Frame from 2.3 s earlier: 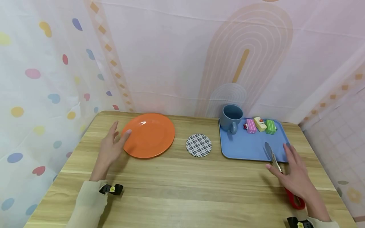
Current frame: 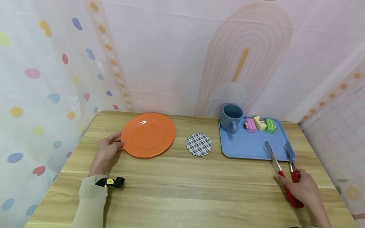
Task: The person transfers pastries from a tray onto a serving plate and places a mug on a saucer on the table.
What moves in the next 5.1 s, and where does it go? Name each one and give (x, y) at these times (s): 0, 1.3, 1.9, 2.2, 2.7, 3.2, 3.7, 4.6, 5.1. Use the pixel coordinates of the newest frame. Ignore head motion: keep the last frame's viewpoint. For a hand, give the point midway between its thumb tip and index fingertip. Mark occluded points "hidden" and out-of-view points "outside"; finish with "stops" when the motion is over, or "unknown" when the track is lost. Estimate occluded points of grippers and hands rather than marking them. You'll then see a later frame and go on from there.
red-handled metal tongs: (287, 174) (290, 169) (288, 161) (288, 158) (287, 153) (285, 150) (285, 148) (283, 146) (281, 145)
right hand: (277, 172) (280, 167) (280, 159) (279, 156) (280, 152) (279, 149) (278, 148) (275, 146) (273, 146)

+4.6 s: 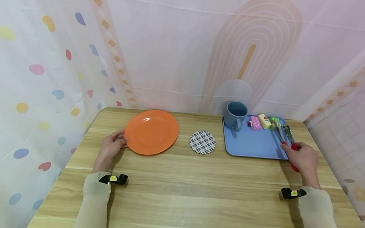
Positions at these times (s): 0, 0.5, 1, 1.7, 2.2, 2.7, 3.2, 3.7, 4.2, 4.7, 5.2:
red-handled metal tongs: (289, 145) (287, 144) (287, 144) (286, 145) (289, 144) (291, 142) (290, 140) (285, 138) (282, 136) (279, 135) (275, 134)
green striped cake slice: (276, 122) (276, 122) (275, 122) (275, 122) (278, 121) (279, 118) (277, 115) (272, 113) (268, 111) (263, 108) (259, 106)
right hand: (280, 145) (278, 145) (278, 145) (278, 145) (280, 144) (281, 143) (280, 141) (276, 139) (273, 137) (269, 136) (266, 135)

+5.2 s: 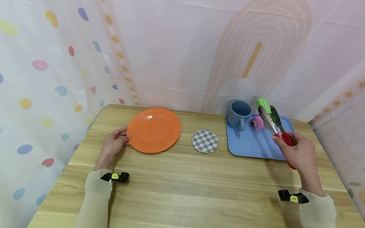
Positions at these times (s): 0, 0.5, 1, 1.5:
red-handled metal tongs: (280, 135) (274, 133) (267, 132) (258, 131)
green striped cake slice: (263, 106) (256, 104) (247, 104) (238, 104)
right hand: (270, 135) (264, 134) (258, 133) (248, 133)

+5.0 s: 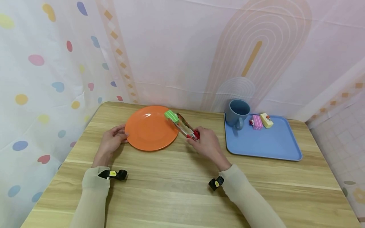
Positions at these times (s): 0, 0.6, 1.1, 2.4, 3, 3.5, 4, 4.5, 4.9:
red-handled metal tongs: (191, 133) (186, 130) (182, 129) (181, 128) (181, 129) (179, 131) (179, 131) (181, 132) (183, 133)
green striped cake slice: (172, 117) (168, 115) (165, 116) (163, 115) (162, 116) (159, 118) stops
right hand: (182, 137) (178, 134) (174, 133) (173, 132) (172, 132) (170, 134) (171, 134) (173, 136) (174, 137)

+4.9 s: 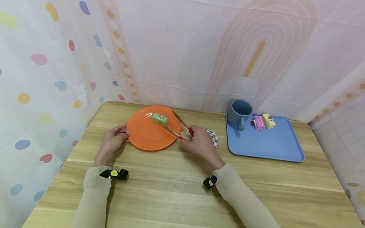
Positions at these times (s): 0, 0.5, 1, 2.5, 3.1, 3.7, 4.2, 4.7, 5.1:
red-handled metal tongs: (184, 133) (187, 136) (192, 137) (213, 130) (225, 128) (236, 126) (249, 124) (260, 123) (268, 124)
right hand: (175, 137) (178, 138) (182, 139) (203, 132) (213, 128) (226, 125) (237, 123) (250, 122) (258, 122)

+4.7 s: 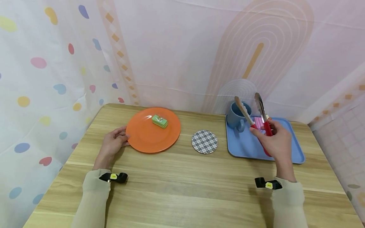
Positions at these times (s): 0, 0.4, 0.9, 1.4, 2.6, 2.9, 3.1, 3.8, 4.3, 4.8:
red-handled metal tongs: (259, 125) (267, 126) (276, 128) (279, 132) (284, 139) (282, 140) stops
right hand: (250, 123) (257, 123) (266, 126) (270, 131) (275, 139) (273, 140) (273, 140) (270, 140) stops

